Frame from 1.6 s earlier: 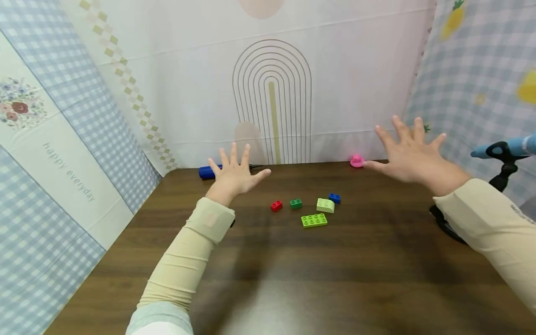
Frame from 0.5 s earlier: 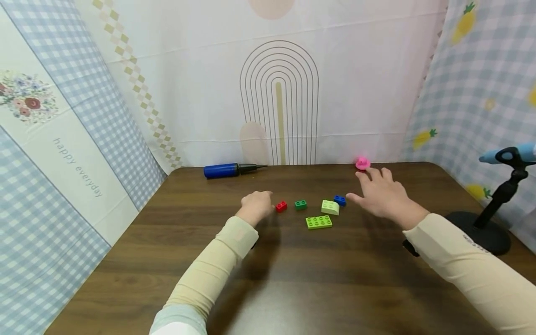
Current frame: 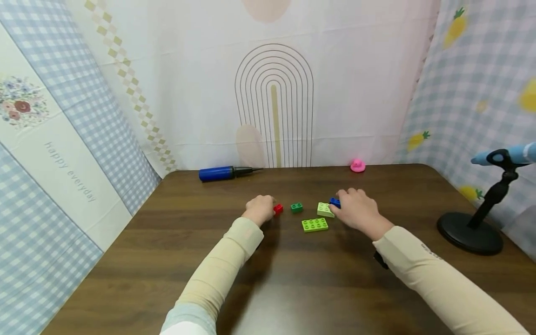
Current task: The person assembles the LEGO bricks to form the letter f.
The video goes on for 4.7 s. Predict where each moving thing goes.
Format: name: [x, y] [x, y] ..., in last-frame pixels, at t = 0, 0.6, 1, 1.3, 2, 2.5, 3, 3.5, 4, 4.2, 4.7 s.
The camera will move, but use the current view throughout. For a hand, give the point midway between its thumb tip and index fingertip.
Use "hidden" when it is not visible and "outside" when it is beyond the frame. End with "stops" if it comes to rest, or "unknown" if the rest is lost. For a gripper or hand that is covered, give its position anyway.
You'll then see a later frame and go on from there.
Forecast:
small red LEGO brick: [278, 209] [281, 211] [282, 220] [285, 224] [287, 226] [287, 226] [286, 227] [287, 228] [286, 230] stops
small dark green LEGO brick: [296, 207] [296, 207] [296, 207] [296, 207] [296, 207] [297, 210] [298, 213] [291, 217] [287, 218] stops
left hand: [277, 205] [278, 213] [281, 221] [284, 225] [287, 229] stops
right hand: [337, 201] [324, 205] [317, 209] [310, 208] [299, 210] [299, 211] [301, 216] [291, 221] [287, 221] stops

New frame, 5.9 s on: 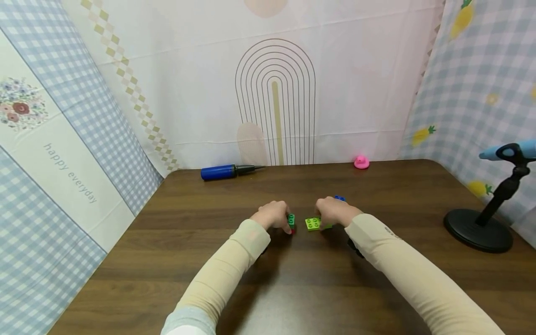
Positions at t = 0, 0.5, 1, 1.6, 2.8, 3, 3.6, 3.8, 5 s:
flat lime green LEGO plate: [314, 223] [314, 222] [308, 217] [304, 215] [297, 217] [296, 217] [298, 217] [297, 218] [302, 218]
right hand: [319, 223] [322, 225] [313, 220] [309, 218] [300, 221] [302, 221] [305, 222] [305, 222] [335, 198]

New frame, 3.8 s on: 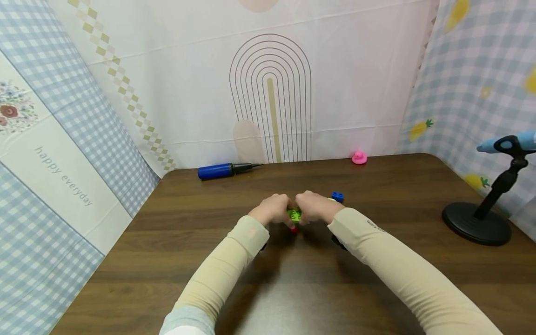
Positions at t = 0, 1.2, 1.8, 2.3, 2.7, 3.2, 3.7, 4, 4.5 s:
small blue LEGO brick: [338, 197] hidden [339, 202] [339, 212] [334, 217] [326, 219] [316, 207] [306, 206] [296, 208]
right hand: [304, 220] [333, 194] [343, 201] [341, 214] [336, 219] [328, 219] [317, 209] [308, 209] [298, 211]

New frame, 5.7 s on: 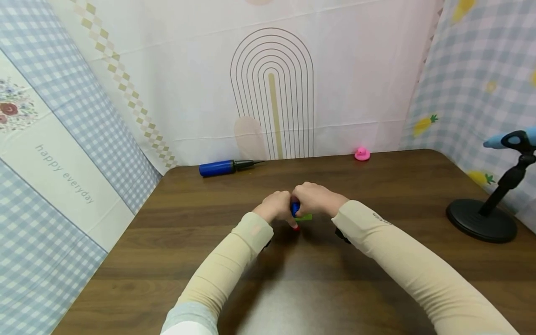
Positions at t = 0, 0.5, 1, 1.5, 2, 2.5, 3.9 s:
right hand: [299, 211] [295, 212] [296, 213] [297, 212] [297, 212] [303, 204] [335, 208]

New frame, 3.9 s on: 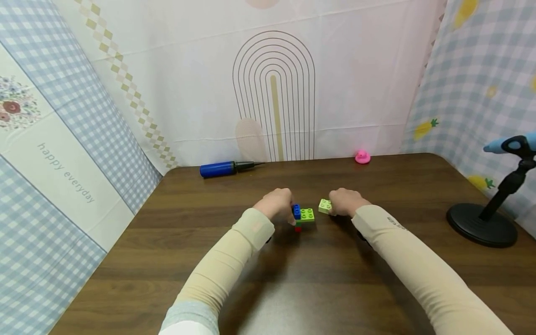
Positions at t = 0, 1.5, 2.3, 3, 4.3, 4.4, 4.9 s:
pale green curved LEGO brick: [326, 206] [314, 199] [304, 202] stops
right hand: [335, 210] [321, 203] [310, 205] [309, 207] [312, 209] [313, 209] [308, 210]

